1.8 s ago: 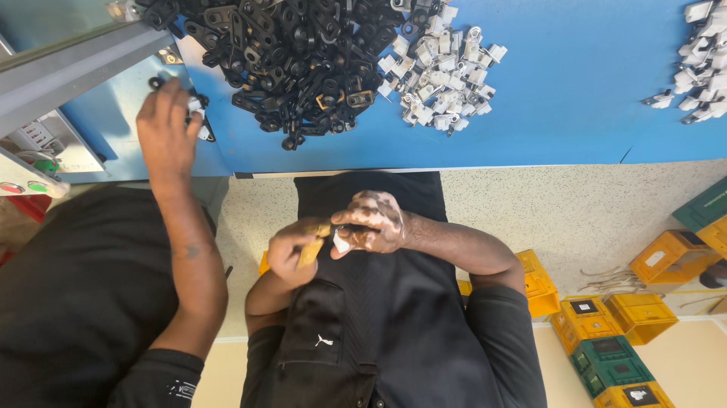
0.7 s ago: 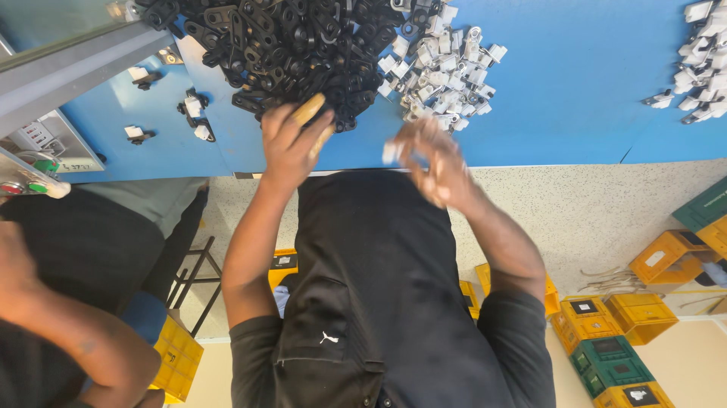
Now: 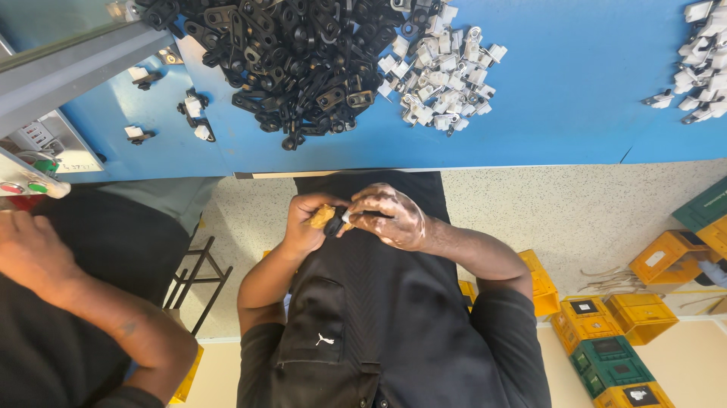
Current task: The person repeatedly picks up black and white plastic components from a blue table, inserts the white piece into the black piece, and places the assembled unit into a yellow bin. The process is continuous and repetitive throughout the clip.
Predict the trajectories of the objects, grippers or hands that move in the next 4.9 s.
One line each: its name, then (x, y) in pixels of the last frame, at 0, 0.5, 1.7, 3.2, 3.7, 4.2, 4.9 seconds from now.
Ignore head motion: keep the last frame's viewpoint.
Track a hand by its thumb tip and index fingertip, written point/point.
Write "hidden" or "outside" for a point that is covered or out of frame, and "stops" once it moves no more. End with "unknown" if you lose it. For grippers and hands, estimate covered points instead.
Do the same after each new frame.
black plastic link: (334, 223) (337, 225) (336, 242) (344, 257) (178, 141) (128, 146) (128, 146)
white plastic clip: (346, 216) (346, 226) hidden (352, 266) (190, 142) (133, 143) (133, 143)
white plastic clip: hidden hidden hidden hidden hidden (456, 114) (392, 144)
left hand: (338, 212)/(343, 207) (342, 227)/(338, 224) (330, 251)/(318, 233) (334, 267)/(326, 247) (189, 156)/(171, 151) (328, 113)/(329, 93) (362, 130)/(360, 113)
right hand: (355, 225)/(356, 219) (346, 228)/(349, 217) (345, 246)/(350, 243) (344, 289)/(352, 260) (450, 84)/(454, 77) (460, 105)/(467, 99) (390, 151)/(392, 134)

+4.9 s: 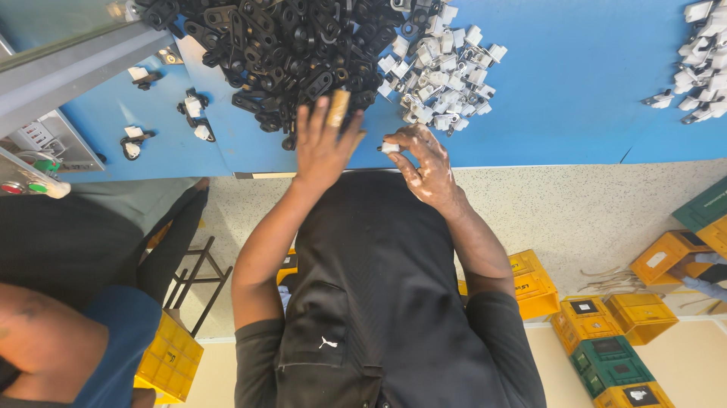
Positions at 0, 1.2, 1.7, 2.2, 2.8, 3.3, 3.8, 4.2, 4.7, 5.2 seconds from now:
black plastic link: hidden (335, 226) (338, 227) (342, 238) (342, 254) (337, 243) (350, 250) (340, 212) (170, 122) (170, 122)
white plastic clip: (390, 147) (344, 225) (345, 230) (351, 244) (351, 252) (350, 259) (354, 265) (348, 214) (162, 120) (162, 120)
left hand: (360, 133)/(357, 116) (332, 219)/(340, 207) (344, 231)/(336, 225) (340, 246)/(330, 224) (339, 261)/(329, 246) (340, 252)/(325, 243) (330, 262)/(324, 250) (334, 214)/(325, 201) (305, 135)/(296, 119) (333, 143)/(327, 133)
right hand: (388, 154)/(389, 137) (350, 230)/(350, 222) (345, 228)/(347, 216) (353, 239)/(364, 236) (354, 271)/(351, 254) (343, 251)/(361, 247) (350, 274)/(359, 255) (344, 227)/(349, 202) (466, 40)/(448, 35) (391, 166)/(397, 153)

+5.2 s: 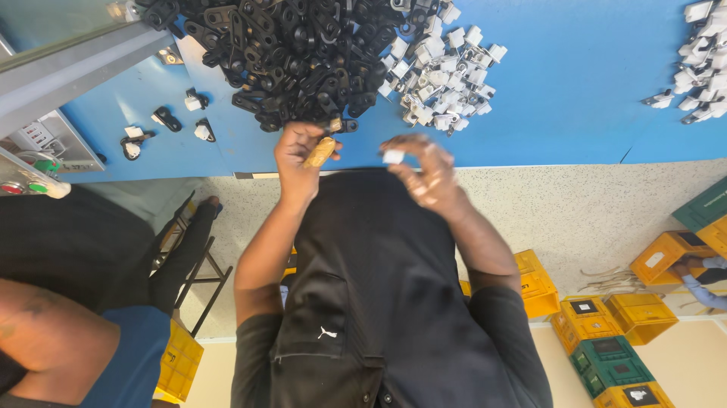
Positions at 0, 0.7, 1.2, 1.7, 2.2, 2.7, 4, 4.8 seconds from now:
black plastic link: (325, 131) (331, 227) (335, 234) (338, 227) (347, 235) (333, 242) hidden (316, 230)
white plastic clip: (393, 156) (343, 228) (344, 230) (346, 231) (359, 238) hidden (334, 273) (324, 239)
left hand: (332, 142)/(325, 132) (330, 220)/(340, 219) (335, 249)/(337, 229) (339, 239)/(332, 221) (341, 252)/(326, 228) (311, 256)/(307, 249) (324, 278)/(312, 270) (309, 238)/(302, 221)
right hand: (389, 165)/(395, 152) (352, 233)/(354, 226) (355, 247)/(347, 241) (356, 236)/(363, 232) (351, 253)/(357, 230) (334, 261)/(339, 242) (333, 265)/(358, 270) (327, 230)/(318, 222)

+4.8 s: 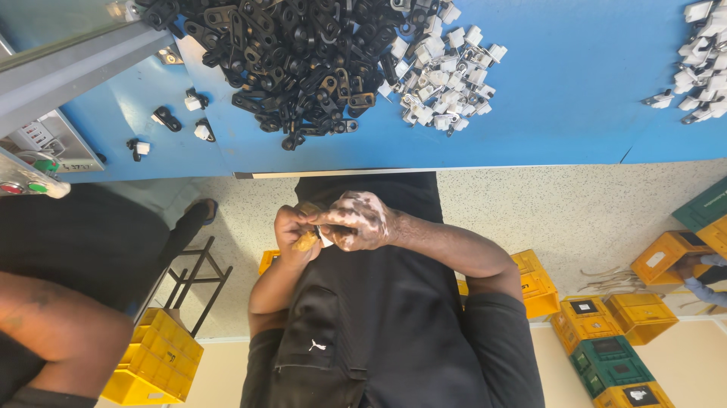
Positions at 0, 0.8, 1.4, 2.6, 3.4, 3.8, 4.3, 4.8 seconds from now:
black plastic link: (317, 229) (182, 105) stops
white plastic clip: (325, 238) (247, 168) (185, 113) stops
black plastic link: hidden hidden (342, 127) (341, 229) (350, 243) (348, 250) (341, 243) (334, 236)
white plastic clip: hidden hidden (388, 210) (347, 228) (360, 244) (355, 249) (350, 256) (341, 262)
left hand: (310, 236)/(303, 220) (276, 129)/(266, 117) (339, 142)/(336, 122) (345, 232)/(343, 216) (345, 254)/(336, 230) (342, 256)/(332, 239) (332, 263)/(326, 250) (333, 265)/(321, 238)
right hand: (328, 229)/(319, 220) (428, 32)/(430, 13) (383, 226)/(375, 203) (358, 234)/(358, 229) (354, 252)/(362, 235) (354, 262)/(356, 251) (357, 252)/(346, 234) (340, 251)/(351, 255)

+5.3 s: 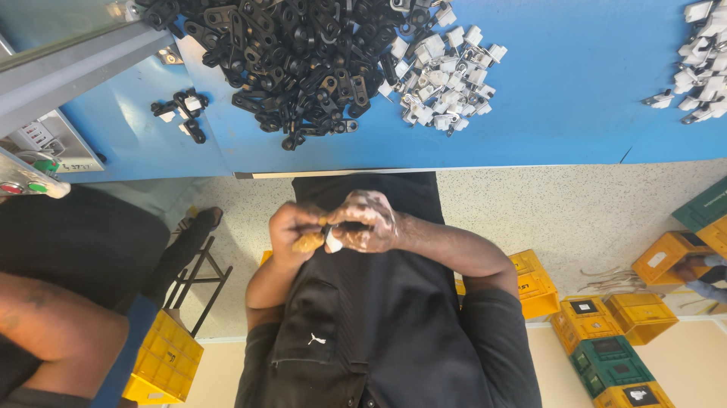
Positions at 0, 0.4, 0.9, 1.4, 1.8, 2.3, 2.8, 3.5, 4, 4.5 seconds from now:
black plastic link: (326, 231) (188, 122) hidden hidden hidden hidden hidden hidden hidden hidden
white plastic clip: (333, 243) (195, 122) hidden hidden hidden hidden hidden hidden hidden hidden
black plastic link: hidden hidden (304, 133) (332, 214) (338, 229) (330, 224) (334, 245) (323, 248) (317, 247) (316, 248)
white plastic clip: hidden hidden (387, 195) (372, 218) (357, 224) (339, 231) (345, 249) (341, 257) (335, 259) (329, 261)
left hand: (321, 236)/(315, 221) (203, 142)/(188, 137) (310, 149)/(304, 131) (321, 215)/(334, 197) (336, 229)/(343, 224) (329, 232)/(322, 216) (331, 253)/(311, 227) (323, 264)/(307, 248) (319, 260)/(302, 242) (308, 262)/(301, 251)
right hand: (325, 231)/(337, 228) (451, 74)/(443, 72) (398, 207)/(397, 192) (372, 229)/(368, 209) (355, 244)/(353, 240) (341, 227)/(347, 228) (342, 261)/(339, 244) (346, 255)/(338, 235) (330, 250)/(340, 251) (322, 241)/(347, 252)

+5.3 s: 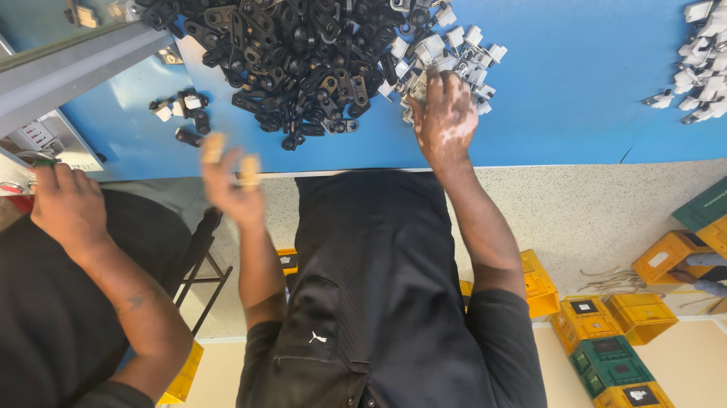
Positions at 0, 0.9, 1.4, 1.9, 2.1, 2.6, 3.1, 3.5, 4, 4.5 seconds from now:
black plastic link: hidden (340, 190) (341, 236) (343, 226) (350, 228) (347, 238) (349, 231) (351, 245) (344, 243) (341, 244)
white plastic clip: hidden (373, 234) (363, 235) (353, 237) (355, 238) (364, 236) (357, 232) (354, 239) (350, 248) (347, 257)
left hand: (253, 161)/(240, 151) (326, 181)/(337, 171) (343, 227)/(349, 217) (344, 234)/(336, 219) (347, 246)/(336, 216) (338, 247)/(332, 233) (340, 257)/(330, 236) (338, 257)/(334, 252) (340, 259)/(328, 244) (338, 253)/(326, 242)
right hand: (433, 81)/(435, 71) (384, 242)/(370, 227) (364, 243)/(357, 239) (354, 226)/(360, 229) (358, 233)/(366, 232) (353, 242)/(361, 226) (355, 242)/(361, 233) (360, 251)/(368, 246) (347, 250)/(364, 255) (347, 260)/(358, 249)

